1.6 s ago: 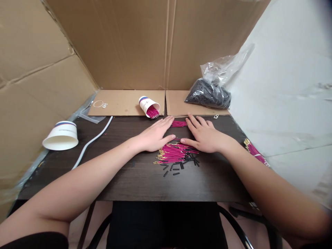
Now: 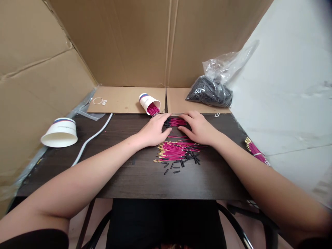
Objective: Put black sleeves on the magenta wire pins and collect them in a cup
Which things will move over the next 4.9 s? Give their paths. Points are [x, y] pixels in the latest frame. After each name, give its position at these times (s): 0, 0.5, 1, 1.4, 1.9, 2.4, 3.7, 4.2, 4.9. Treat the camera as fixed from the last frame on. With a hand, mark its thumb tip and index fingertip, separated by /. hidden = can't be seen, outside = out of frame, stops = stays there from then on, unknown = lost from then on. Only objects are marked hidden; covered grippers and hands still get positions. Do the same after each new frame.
white paper cup holding magenta wires: [149, 104] [149, 104] [149, 104] [149, 104] [149, 104] [149, 104] [150, 104] [151, 109] [164, 114]
left hand: [171, 128]/[172, 114] [174, 129]/[174, 123] [175, 126]/[173, 125] [168, 129]/[171, 127] [169, 128]/[171, 128] [173, 125]/[172, 127] [145, 107]/[153, 98] [150, 116]/[155, 103] [166, 123]/[168, 108]
right hand: [179, 127]/[178, 119] [180, 127]/[177, 126] [180, 127]/[177, 127] [179, 128]/[178, 127] [179, 128]/[176, 128] [180, 126]/[178, 127] [179, 125]/[178, 126] [182, 121]/[180, 125] [185, 122]/[185, 124]

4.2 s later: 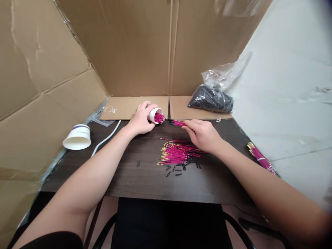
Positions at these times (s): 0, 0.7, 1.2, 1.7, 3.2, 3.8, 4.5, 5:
white paper cup holding magenta wires: [156, 116] [167, 120] [176, 126] [177, 126] [171, 124] [160, 114] [155, 112] [155, 111]
small bunch of black-sleeved magenta wires: [176, 123] [178, 123] [181, 128] hidden hidden hidden hidden hidden
left hand: [155, 122]/[159, 110] [169, 128]/[171, 115] [174, 133]/[182, 121] [175, 133]/[181, 121] [175, 134]/[172, 117] [160, 120]/[162, 109] [153, 122]/[159, 105] [156, 120]/[158, 103]
right hand: [184, 126]/[183, 130] [186, 127]/[187, 129] [187, 130]/[184, 128] [182, 132]/[181, 130] [176, 138]/[182, 122] [179, 134]/[183, 121] [180, 139]/[179, 131] [180, 140]/[180, 139]

